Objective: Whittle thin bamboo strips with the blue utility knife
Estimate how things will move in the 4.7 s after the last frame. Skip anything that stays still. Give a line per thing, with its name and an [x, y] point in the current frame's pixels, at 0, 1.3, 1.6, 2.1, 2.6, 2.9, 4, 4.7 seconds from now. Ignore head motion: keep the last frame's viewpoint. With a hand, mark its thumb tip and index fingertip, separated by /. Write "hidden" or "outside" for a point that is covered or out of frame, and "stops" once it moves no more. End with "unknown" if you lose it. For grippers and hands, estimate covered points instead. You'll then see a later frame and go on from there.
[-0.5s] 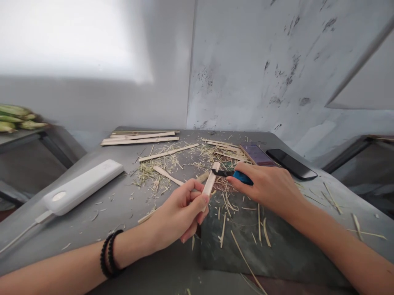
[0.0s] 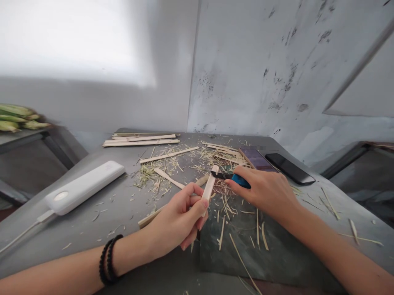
blue utility knife: [238, 179] [226, 191] [246, 166] [234, 179] [224, 188] [250, 164] [247, 176] [218, 174]
short flat bamboo strip: [208, 188] [204, 183] [208, 188] [203, 183] [204, 180] [212, 193] [207, 172] [195, 188]
left hand: [212, 196]/[204, 206] [199, 186]/[193, 196] [198, 193]/[191, 203] [196, 189]/[189, 199] [199, 184]/[189, 197] [202, 195]/[193, 208] [199, 183]/[193, 184] [192, 179]/[186, 189]
right hand: [226, 181]/[240, 180] [219, 197]/[220, 188] [235, 171]/[242, 168] [224, 186]/[228, 181] [219, 191]/[225, 183] [242, 164]/[247, 163] [243, 171]/[240, 161] [223, 186]/[217, 166]

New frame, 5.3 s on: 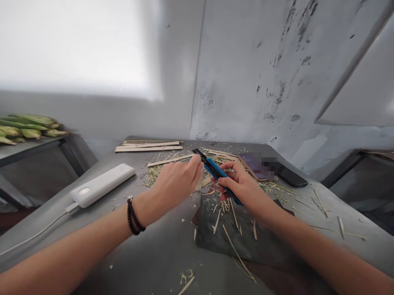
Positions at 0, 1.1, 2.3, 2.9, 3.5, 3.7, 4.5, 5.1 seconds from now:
blue utility knife: [217, 174] [217, 191] [219, 190] [220, 191] [219, 192] [219, 192] [219, 194] [221, 195]
left hand: [201, 167]/[197, 172] [190, 165]/[180, 171] [192, 162]/[185, 169] [191, 160]/[183, 168] [193, 163]/[186, 170] [193, 162]/[186, 169] [191, 162]/[185, 168] [190, 160]/[184, 167]
right hand: [218, 176]/[218, 171] [213, 187]/[213, 199] [211, 188]/[218, 203] [213, 188]/[219, 205] [212, 189]/[213, 202] [212, 188]/[214, 203] [210, 188]/[215, 205] [214, 189]/[220, 209]

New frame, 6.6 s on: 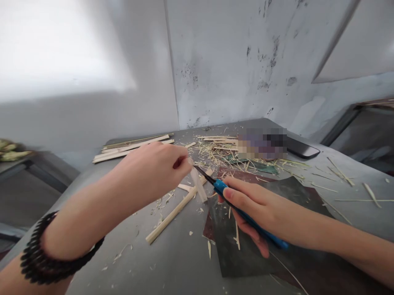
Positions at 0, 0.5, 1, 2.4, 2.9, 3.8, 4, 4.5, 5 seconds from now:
blue utility knife: [230, 196] [229, 198] [230, 198] [230, 198] [230, 196] [235, 196] stops
left hand: [183, 162]/[169, 175] [184, 162]/[168, 175] [184, 163]/[168, 176] [186, 162]/[169, 175] [184, 164]/[169, 176] [184, 164]/[171, 175] [185, 163]/[173, 175] [182, 166]/[172, 177] [192, 160]/[180, 175]
right hand: [220, 191]/[233, 211] [219, 193]/[231, 212] [220, 195]/[231, 212] [219, 192]/[231, 212] [222, 191]/[236, 216] [229, 192]/[240, 215] [234, 199]/[237, 219] [234, 198]/[253, 221] [230, 199]/[237, 211]

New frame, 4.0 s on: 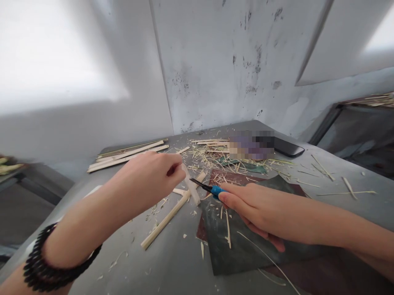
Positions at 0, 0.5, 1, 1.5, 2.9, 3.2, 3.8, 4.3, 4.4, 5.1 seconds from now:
blue utility knife: [226, 198] [227, 199] [227, 198] [240, 194] [232, 181] [233, 193] [230, 197] [233, 191] [235, 188] [239, 181]
short flat bamboo strip: [191, 185] [191, 185] [189, 186] [182, 193] [201, 210] [193, 204] [201, 197] [198, 194] [199, 192] [201, 191]
left hand: [177, 169]/[165, 181] [174, 172]/[164, 182] [183, 166]/[171, 180] [176, 173]/[169, 189] [207, 203]/[204, 206] [197, 190]/[203, 199] [198, 193]/[201, 220] [203, 180]/[204, 206] [202, 183]/[200, 211] [203, 187]/[196, 212]
right hand: [223, 200]/[228, 219] [223, 199]/[242, 220] [219, 200]/[228, 211] [233, 203]/[232, 195] [230, 188]/[229, 177] [232, 201]/[226, 189] [231, 204]/[225, 194] [229, 202]/[232, 188] [231, 200]/[236, 189] [235, 193]/[241, 181]

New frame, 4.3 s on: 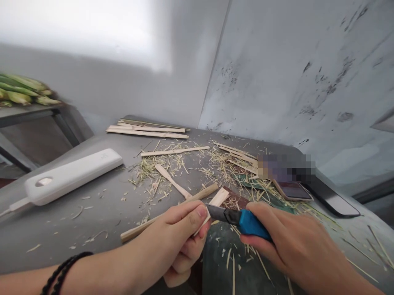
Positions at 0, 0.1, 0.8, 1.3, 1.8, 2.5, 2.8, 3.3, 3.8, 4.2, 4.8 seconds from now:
blue utility knife: [251, 224] [254, 220] [262, 213] [292, 190] [255, 227] [256, 220] [260, 213] [267, 205] [361, 161] [257, 235] [250, 229]
left hand: [225, 197]/[211, 227] [221, 200]/[204, 230] [219, 204]/[200, 231] [213, 208]/[201, 231] [213, 207]/[207, 230] [219, 207]/[199, 232] [215, 204]/[198, 230] [216, 203]/[199, 224] [212, 211]/[195, 231] [213, 205]/[208, 227] [217, 213]/[214, 234]
right hand: [242, 236]/[249, 218] [244, 234]/[253, 221] [253, 227]/[263, 215] [289, 197]/[297, 190] [250, 246]/[248, 220] [251, 231]/[256, 216] [257, 222]/[259, 209] [267, 211]/[269, 197] [330, 167]/[346, 167] [249, 250]/[246, 224] [244, 243]/[239, 221]

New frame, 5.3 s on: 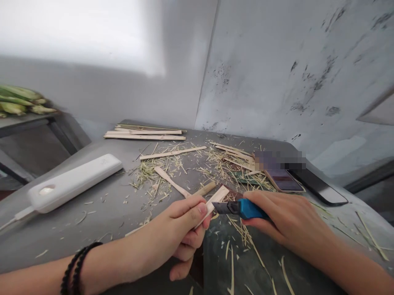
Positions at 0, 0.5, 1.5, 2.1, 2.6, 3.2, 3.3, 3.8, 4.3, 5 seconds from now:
blue utility knife: [249, 209] [253, 197] [244, 223] [247, 207] [252, 199] [260, 193] [262, 192] [318, 164] [249, 216] [247, 220]
left hand: [213, 205]/[203, 226] [208, 202]/[201, 222] [210, 210]/[208, 231] [214, 207]/[204, 230] [210, 207]/[203, 227] [211, 208]/[203, 230] [212, 207]/[203, 228] [218, 211]/[214, 233] [213, 204]/[212, 224] [215, 208]/[213, 234]
right hand: [244, 217]/[246, 205] [250, 205]/[255, 196] [240, 236]/[237, 219] [244, 214]/[248, 206] [249, 205]/[254, 194] [257, 197]/[262, 184] [258, 194]/[261, 184] [313, 165]/[322, 156] [243, 227]/[248, 219] [241, 232]/[240, 216]

